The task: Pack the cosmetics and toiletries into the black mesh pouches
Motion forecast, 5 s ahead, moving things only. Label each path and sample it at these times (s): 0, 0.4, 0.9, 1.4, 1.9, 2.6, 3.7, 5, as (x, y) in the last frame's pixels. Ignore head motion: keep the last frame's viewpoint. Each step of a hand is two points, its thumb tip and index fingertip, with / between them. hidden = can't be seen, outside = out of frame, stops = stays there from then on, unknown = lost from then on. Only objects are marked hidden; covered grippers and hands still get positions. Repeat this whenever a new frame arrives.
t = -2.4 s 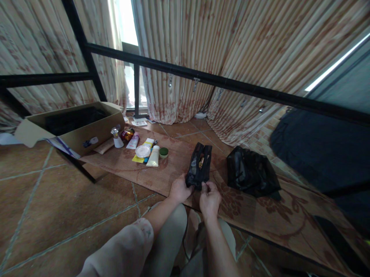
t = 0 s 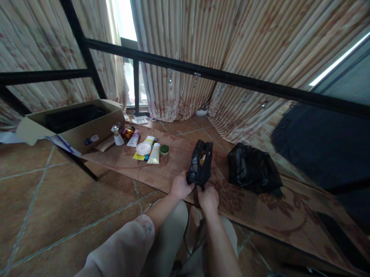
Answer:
left hand: (192, 184)/(191, 175) (193, 184)/(192, 175) (190, 184)/(192, 175) (190, 181)/(189, 175) (190, 179)/(186, 181) (191, 177)/(188, 182) (190, 175)/(188, 182) (191, 185)/(190, 171)

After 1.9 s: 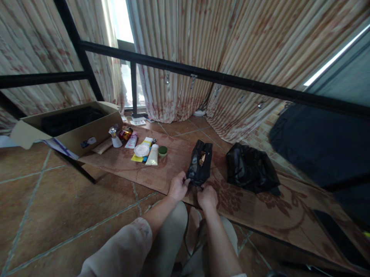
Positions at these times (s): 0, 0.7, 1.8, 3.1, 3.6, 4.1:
black mesh pouch: (200, 163) (200, 163) (199, 163) (196, 163) (202, 160) (220, 157)
left hand: (188, 180)/(185, 182) (189, 177)/(186, 183) (188, 176)/(186, 183) (190, 186)/(189, 172) (199, 179)/(200, 170) (215, 180)/(218, 177)

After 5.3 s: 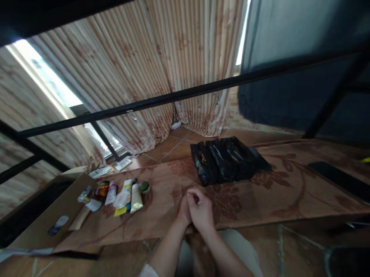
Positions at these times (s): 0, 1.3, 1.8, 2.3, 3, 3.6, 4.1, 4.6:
black mesh pouch: hidden hidden (27, 211) (54, 247) (159, 271) (169, 266) (167, 234) (178, 225)
left hand: (197, 195)/(203, 196) (10, 243)/(23, 236) outside/(3, 222) outside outside outside (145, 261)/(150, 240) unknown

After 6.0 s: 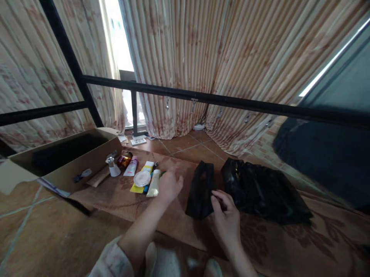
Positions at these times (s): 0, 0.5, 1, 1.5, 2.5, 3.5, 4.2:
black mesh pouch: (201, 191) (199, 188) (193, 197) (192, 200) (191, 204) (190, 200) (190, 198)
small green-lidded jar: (167, 177) (169, 175) (182, 169) (183, 170) (189, 174) (189, 182) hidden
left hand: (179, 177)/(179, 170) (168, 179)/(169, 174) (179, 168)/(182, 165) (178, 165)/(188, 166) (197, 183)/(194, 164) (191, 189)/(191, 180) (190, 186)/(191, 181)
right hand: (214, 198)/(211, 193) (206, 199)/(209, 189) (207, 202)/(206, 192) (205, 200)/(204, 192) (203, 203)/(201, 194) (205, 203)/(202, 196) (206, 202)/(203, 195)

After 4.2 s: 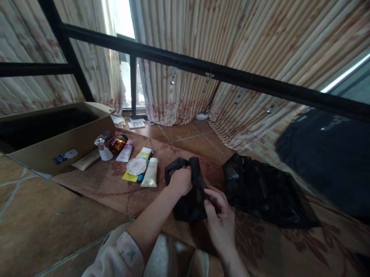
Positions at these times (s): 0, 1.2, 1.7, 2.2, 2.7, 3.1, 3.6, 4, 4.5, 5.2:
left hand: (189, 179)/(190, 174) (167, 159)/(165, 150) (149, 167)/(140, 160) (148, 171)/(141, 160) (148, 168)/(142, 159) (179, 161)/(174, 155) (182, 181)/(191, 168) (181, 180)/(191, 168) (173, 174)/(180, 166) (186, 169)/(186, 167)
right hand: (207, 200)/(204, 192) (207, 196)/(206, 193) (206, 196)/(204, 192) (206, 197)/(204, 192) (206, 197)/(204, 192) (208, 199)/(204, 192) (211, 194)/(206, 191) (213, 196)/(206, 185) (218, 191)/(214, 188) (213, 188)/(208, 185)

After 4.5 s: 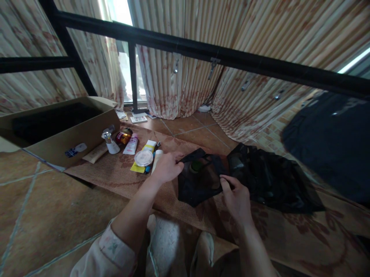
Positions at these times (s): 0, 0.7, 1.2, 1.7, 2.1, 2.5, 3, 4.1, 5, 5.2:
round pink compact case: (143, 158) (143, 158) (145, 155) (147, 152) (168, 147) (177, 150) (177, 149) (177, 144) stops
left hand: (179, 164)/(185, 157) (192, 159)/(192, 157) (157, 158)/(149, 148) (158, 156)/(148, 145) (165, 139)/(173, 140) (170, 140)/(187, 144) (170, 139)/(185, 144) (186, 150)/(178, 141) (178, 145)/(178, 145) (179, 145)/(178, 145)
right hand: (223, 179)/(220, 176) (219, 176)/(213, 174) stops

